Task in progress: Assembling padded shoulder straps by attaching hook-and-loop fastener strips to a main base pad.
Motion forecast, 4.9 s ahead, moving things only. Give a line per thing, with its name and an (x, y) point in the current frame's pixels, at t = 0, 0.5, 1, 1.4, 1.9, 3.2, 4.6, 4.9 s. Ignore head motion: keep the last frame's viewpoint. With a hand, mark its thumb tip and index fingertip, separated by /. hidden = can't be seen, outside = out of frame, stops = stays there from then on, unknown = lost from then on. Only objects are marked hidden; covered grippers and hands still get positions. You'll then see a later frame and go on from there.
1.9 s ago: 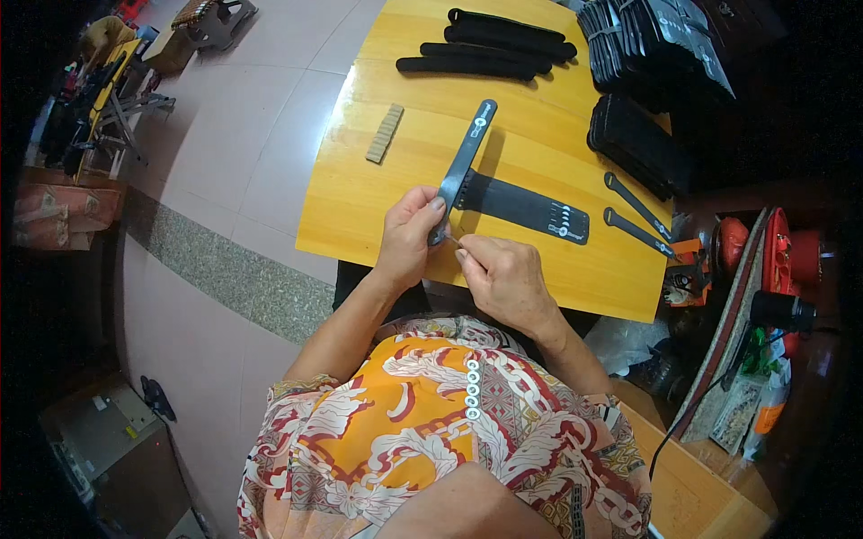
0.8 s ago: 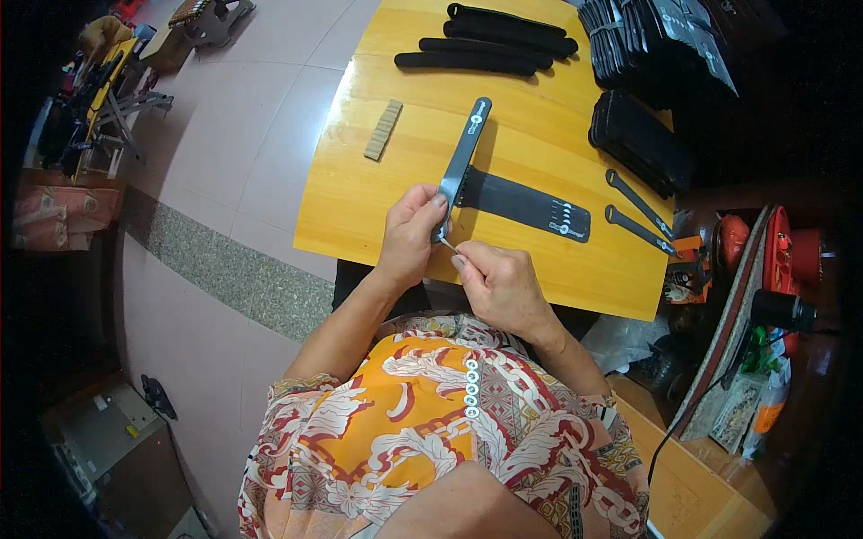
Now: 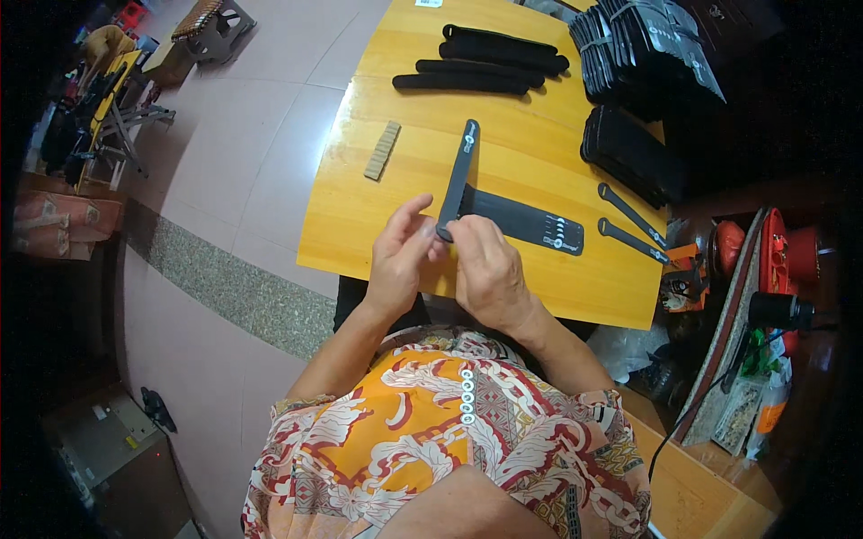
black hook-and-loop strap with white logo: (458, 175) (443, 165) (457, 165) (461, 174) (462, 166) (470, 178) (568, 299) (513, 258)
black hook-and-loop strap with white logo: hidden hidden hidden hidden hidden hidden (659, 271) (747, 328)
left hand: (427, 226)/(436, 208) (434, 231)/(429, 204) (429, 223)/(429, 200) (423, 210)/(420, 200) (433, 210)/(421, 186) (459, 189)/(466, 151) (504, 311)/(511, 318) (445, 280)/(457, 287)
right hand: (458, 253)/(454, 227) (450, 230)/(430, 201) (447, 217)/(431, 193) (441, 221)/(417, 200) (443, 209)/(427, 186) (483, 166)/(473, 148) (714, 264)/(716, 270) (756, 329)/(753, 335)

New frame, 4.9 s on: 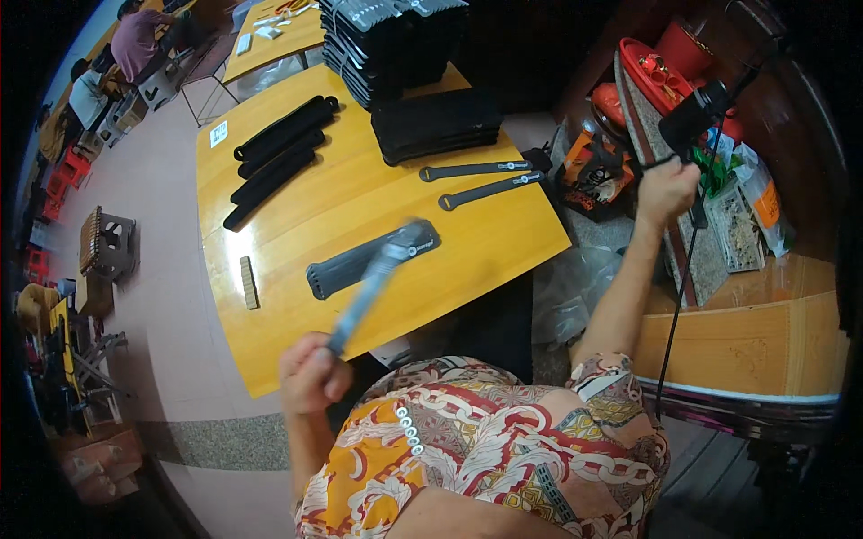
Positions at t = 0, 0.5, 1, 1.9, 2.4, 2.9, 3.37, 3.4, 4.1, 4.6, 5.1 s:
black hook-and-loop strap with white logo: (363, 299) (281, 281) (293, 285) (299, 285) (298, 280) (296, 276) (300, 268) (300, 265) (298, 287) (294, 277) (289, 266)
black hook-and-loop strap with white logo: (663, 163) (519, 204) (486, 221) stops
left hand: (320, 353)/(337, 350) (283, 322)/(294, 321) (315, 331)/(316, 314) (325, 329)/(323, 311) unknown
right hand: (672, 156)/(675, 163) (488, 232)/(488, 224) (386, 302)/(372, 297) (356, 330)/(351, 328) (357, 329)/(351, 327) (356, 330)/(352, 330) (361, 330)/(346, 331) (360, 330)/(346, 330) (345, 331)/(331, 316) (343, 330)/(323, 300) (339, 317)/(319, 290)

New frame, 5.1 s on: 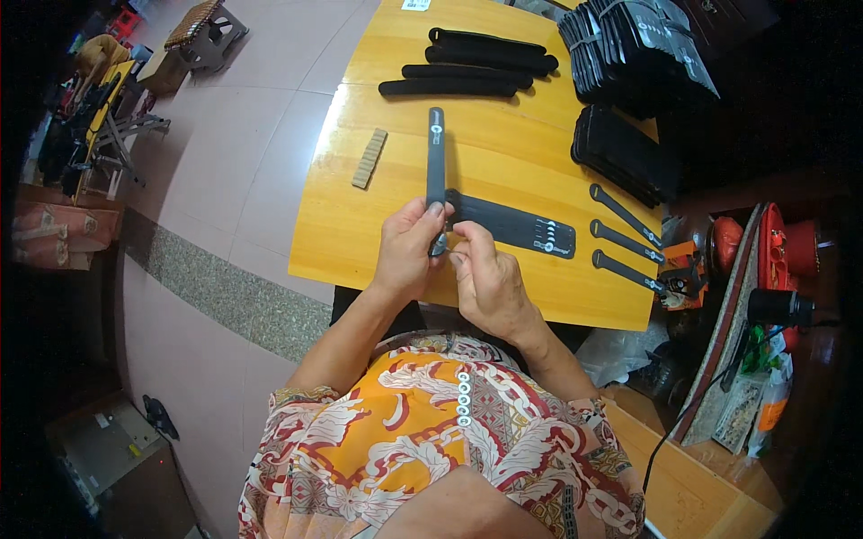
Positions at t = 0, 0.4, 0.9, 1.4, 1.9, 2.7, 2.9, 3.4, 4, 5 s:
black hook-and-loop strap with white logo: (436, 175) (455, 176) (463, 175) (459, 183) (470, 167) (476, 174) (474, 166) (474, 153) (464, 146) (507, 145)
left hand: (438, 208)/(447, 218) (450, 253)/(459, 221) (445, 235)/(464, 232) (442, 207)/(452, 215) (440, 219)/(445, 214) (417, 203)/(419, 211) (412, 195)/(418, 208) (425, 185)/(435, 194) (429, 184)/(438, 195) (450, 159)/(456, 183)
right hand: (456, 260)/(460, 223) (465, 259)/(464, 232) (463, 264)/(458, 248) (451, 258)/(446, 241) (467, 221)/(463, 208) (443, 212)/(435, 199) (437, 201)/(432, 186) (447, 189)/(436, 168) (447, 177)/(435, 154) (471, 156)/(465, 140)

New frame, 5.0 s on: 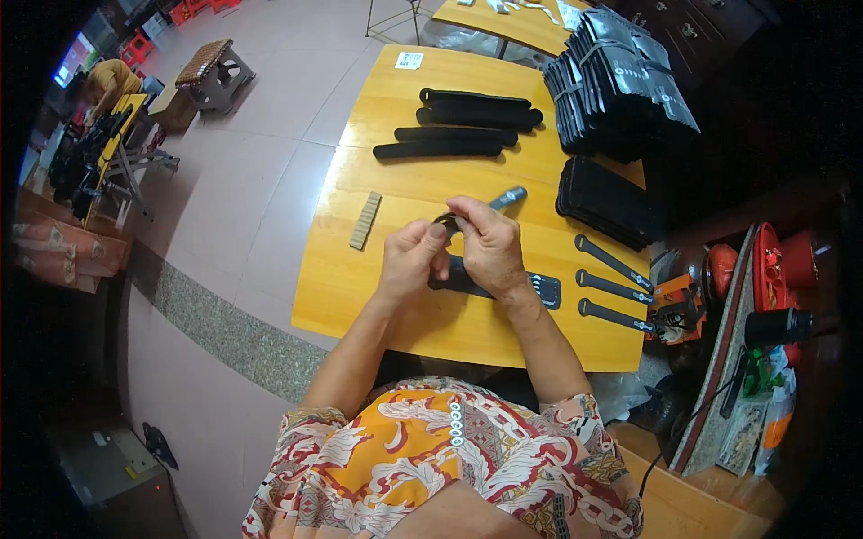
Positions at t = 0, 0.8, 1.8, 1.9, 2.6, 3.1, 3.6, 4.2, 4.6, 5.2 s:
black hook-and-loop strap with white logo: (494, 205) (492, 273) (383, 210) (402, 200) (392, 239) stops
black hook-and-loop strap with white logo: hidden hidden (688, 345) (682, 356) (546, 329) (459, 348) (459, 355) (482, 315) (487, 311) (487, 299)
left hand: (439, 223)/(446, 244) (464, 274)/(481, 267) (338, 232)/(363, 239) (351, 225)/(367, 238) (402, 314)/(405, 311) (449, 334)/(454, 340) (447, 356)/(452, 344) (418, 313)/(417, 295) (423, 300)/(423, 297) (425, 286)/(421, 282)
right hand: (459, 218)/(453, 204) (480, 286)/(508, 257) (745, 334)/(742, 329) (738, 350)/(737, 343) (536, 332)/(544, 327) (467, 357)/(464, 342) (474, 341)/(468, 321) (544, 341)/(546, 331) (557, 316)/(556, 311) (554, 307)/(557, 304)

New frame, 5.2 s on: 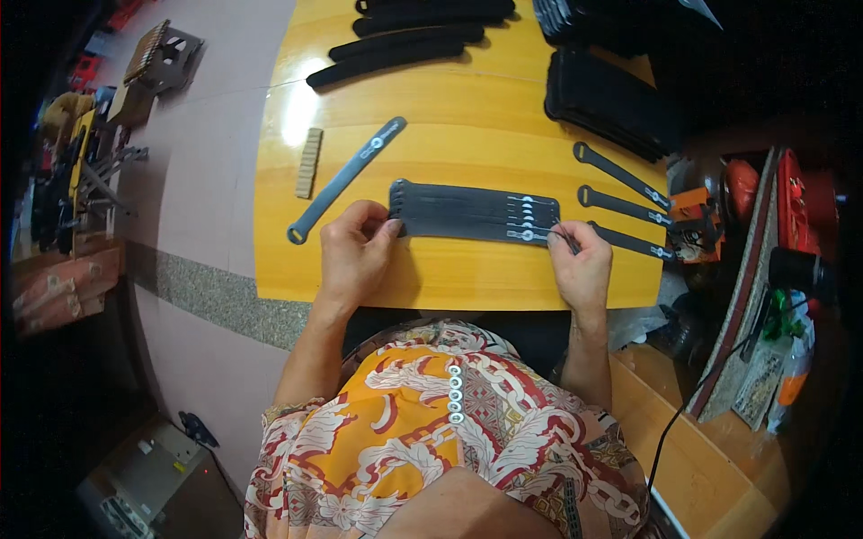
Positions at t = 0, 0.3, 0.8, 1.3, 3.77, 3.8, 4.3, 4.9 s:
black hook-and-loop strap with white logo: (631, 243) (631, 243) (631, 243) (631, 243) (469, 240) (468, 241) (468, 236) (471, 234)
left hand: (393, 224)/(387, 220) (390, 224)/(384, 221) (401, 223)/(390, 221) (389, 224)/(367, 216) (390, 233)/(388, 227) stops

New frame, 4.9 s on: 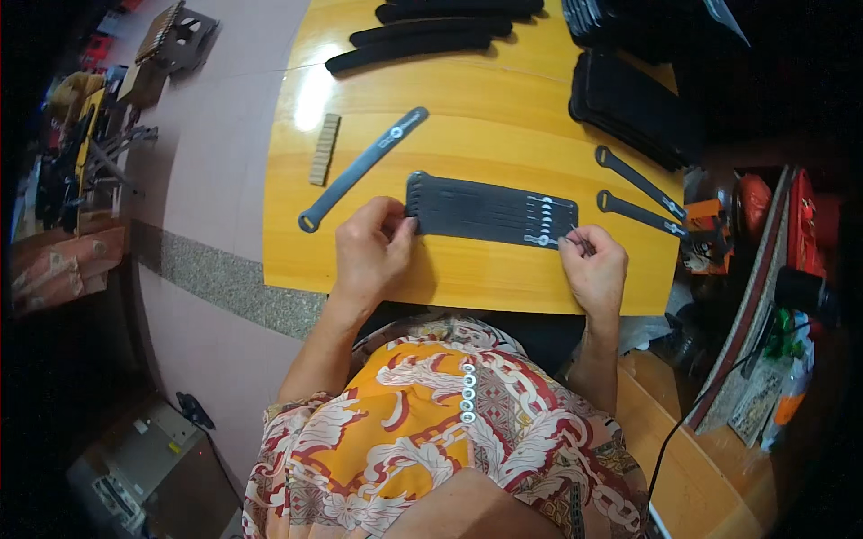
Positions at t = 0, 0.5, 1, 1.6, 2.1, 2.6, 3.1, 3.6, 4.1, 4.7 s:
black hook-and-loop strap with white logo: (485, 232) (480, 233) (490, 249) (490, 249) (490, 249) (490, 249) (490, 249) hidden hidden hidden
black hook-and-loop strap with white logo: (642, 214) (642, 214) (642, 214) (645, 214) (543, 301) (480, 284) (492, 261) (486, 237) stops
left hand: (407, 222)/(399, 213) (403, 221)/(389, 200) (502, 263)/(497, 201) (391, 236)/(401, 215) (476, 300)/(481, 275) (425, 280)/(427, 272) (411, 260)/(412, 254) (401, 226)/(401, 227) stops
right hand: (563, 240)/(570, 240) (560, 238)/(575, 233) (538, 195)/(545, 205) (619, 211)/(622, 192) (524, 299)/(522, 290) (517, 292)/(516, 279) (568, 266)/(569, 257) (571, 245)/(573, 240) stops

